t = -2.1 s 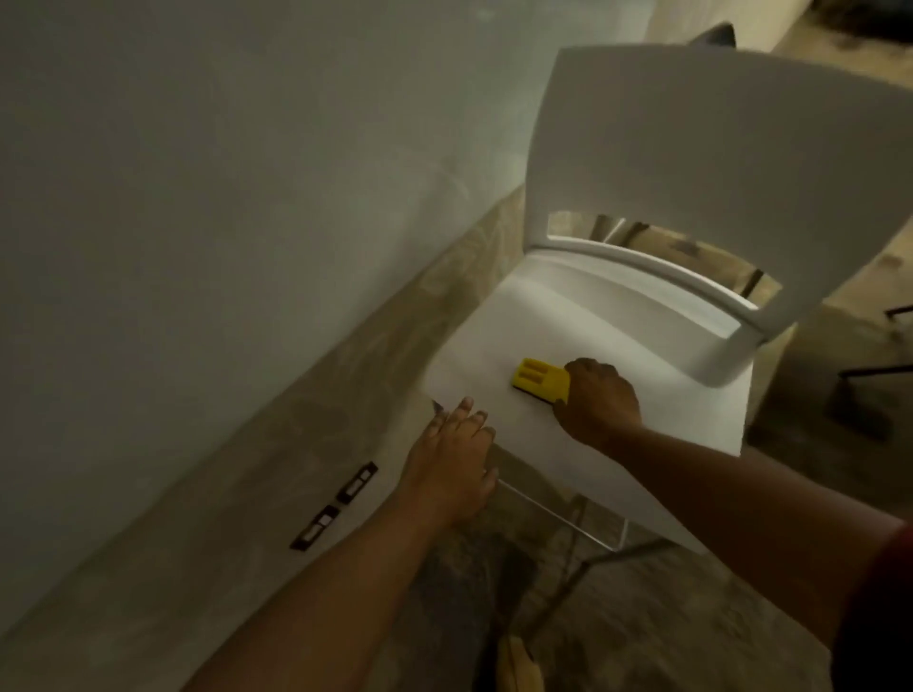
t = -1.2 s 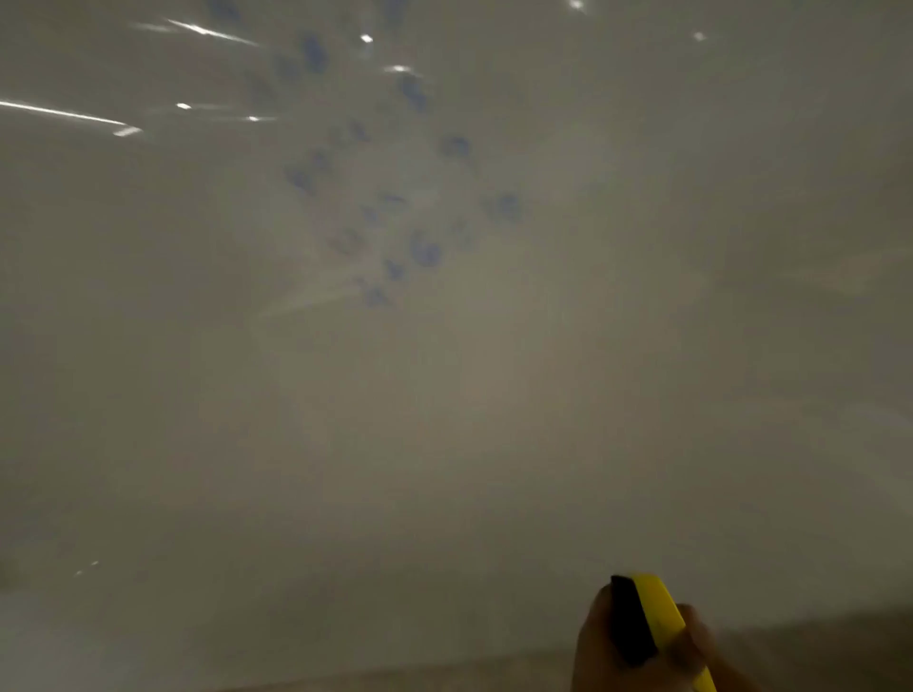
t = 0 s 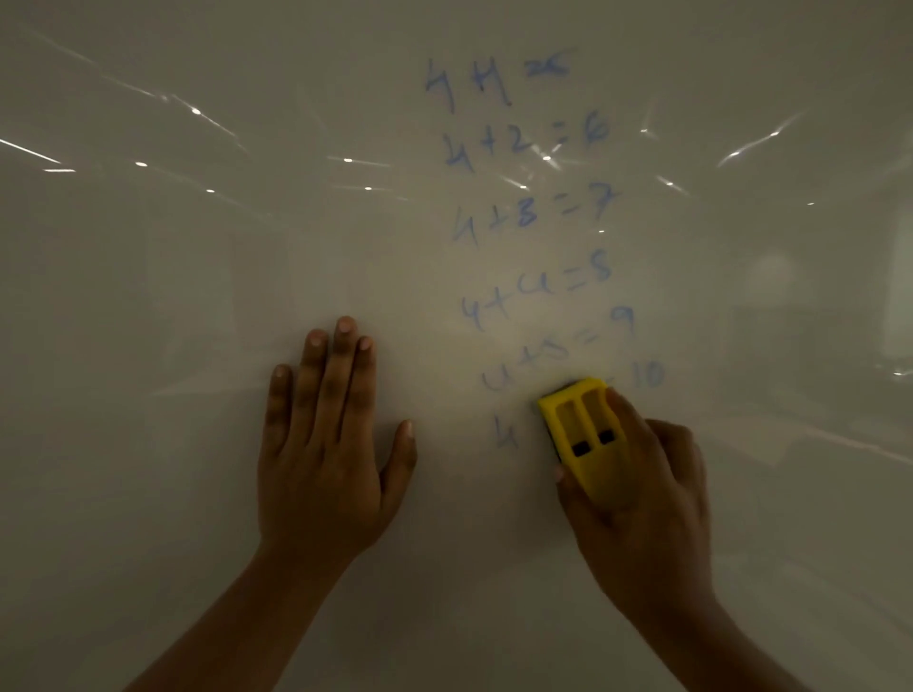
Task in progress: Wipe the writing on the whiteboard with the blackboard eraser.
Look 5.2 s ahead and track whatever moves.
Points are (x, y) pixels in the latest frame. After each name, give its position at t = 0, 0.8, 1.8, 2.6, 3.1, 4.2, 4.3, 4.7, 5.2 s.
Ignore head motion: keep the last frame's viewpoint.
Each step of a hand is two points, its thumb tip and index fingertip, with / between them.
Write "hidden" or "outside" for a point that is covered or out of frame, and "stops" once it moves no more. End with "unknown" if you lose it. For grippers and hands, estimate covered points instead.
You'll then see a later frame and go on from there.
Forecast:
yellow blackboard eraser: (599, 457) (672, 442) (681, 373) (566, 391) (679, 386) (479, 393) (526, 374) (573, 374) (665, 287)
left hand: (393, 416)/(351, 338) (380, 417)/(351, 343) (376, 417)/(354, 344) stops
right hand: (567, 476)/(613, 390) (634, 449)/(687, 372) (649, 356)/(714, 300) (537, 408)/(574, 339) (620, 392)/(670, 331) (454, 409)/(464, 336) (501, 381)/(523, 313) (562, 374)/(594, 320) (621, 274)/(643, 209)

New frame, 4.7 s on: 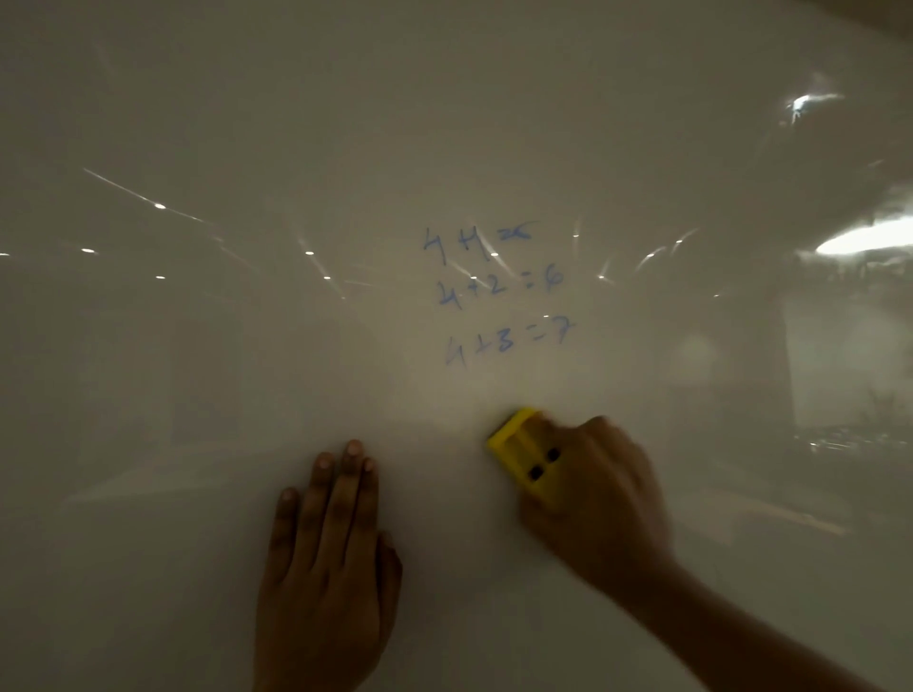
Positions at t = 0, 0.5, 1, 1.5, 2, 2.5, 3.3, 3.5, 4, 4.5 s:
yellow blackboard eraser: (551, 477) (618, 400) (547, 381) (580, 348) (613, 357) (518, 323) (503, 320) (584, 247) (586, 228) (593, 259)
left hand: (371, 532)/(357, 465) (370, 530)/(351, 465) (370, 534)/(351, 465) (377, 529)/(360, 460) (351, 405)/(323, 339) (348, 405)/(322, 338) (349, 402)/(323, 339) (346, 403)/(321, 340) (334, 405)/(318, 341) (333, 406)/(315, 341)
right hand: (542, 477)/(564, 428) (583, 389)/(595, 338) (509, 383)/(543, 327) (552, 336)/(596, 280) (580, 335)/(626, 294) (482, 318)/(520, 261) (473, 327)/(488, 269) (556, 227)/(594, 171) (550, 212)/(596, 177) (571, 247)/(616, 212)

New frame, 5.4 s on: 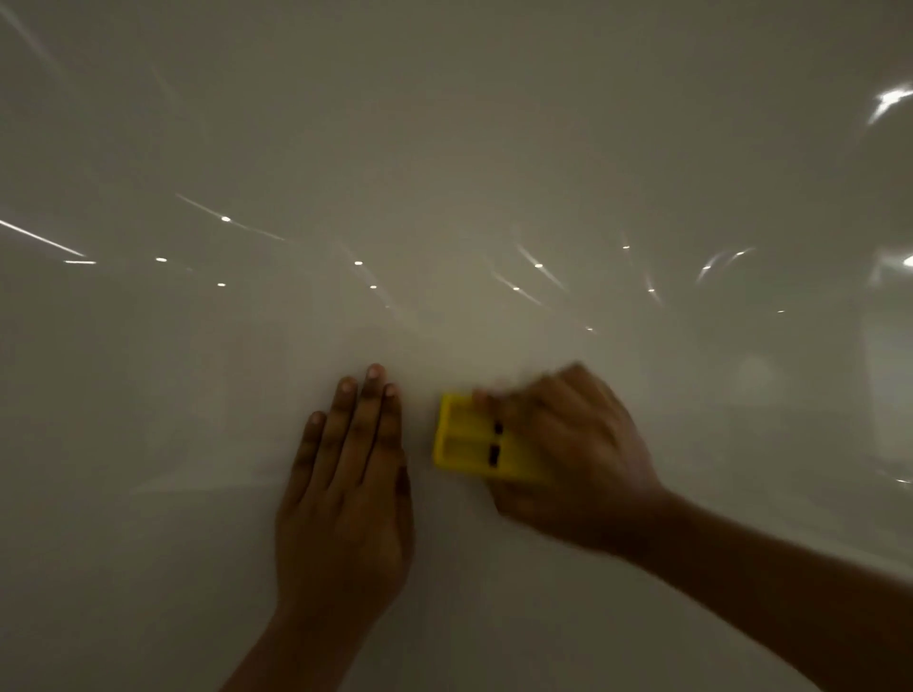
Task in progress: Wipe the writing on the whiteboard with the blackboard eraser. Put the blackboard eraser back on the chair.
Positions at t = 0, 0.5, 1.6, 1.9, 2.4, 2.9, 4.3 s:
yellow blackboard eraser: (515, 447) (540, 295) (800, 343) (595, 287) (599, 484) outside hidden
left hand: (388, 458)/(380, 388) (391, 458)/(380, 387) (389, 454)/(377, 383) (389, 455)/(378, 382) (387, 452)/(377, 384) (503, 551)/(471, 463) unknown
right hand: (491, 484)/(488, 414) (507, 304)/(528, 239) (773, 315)/(819, 275) (578, 300)/(595, 241) (609, 476)/(615, 439) outside unknown

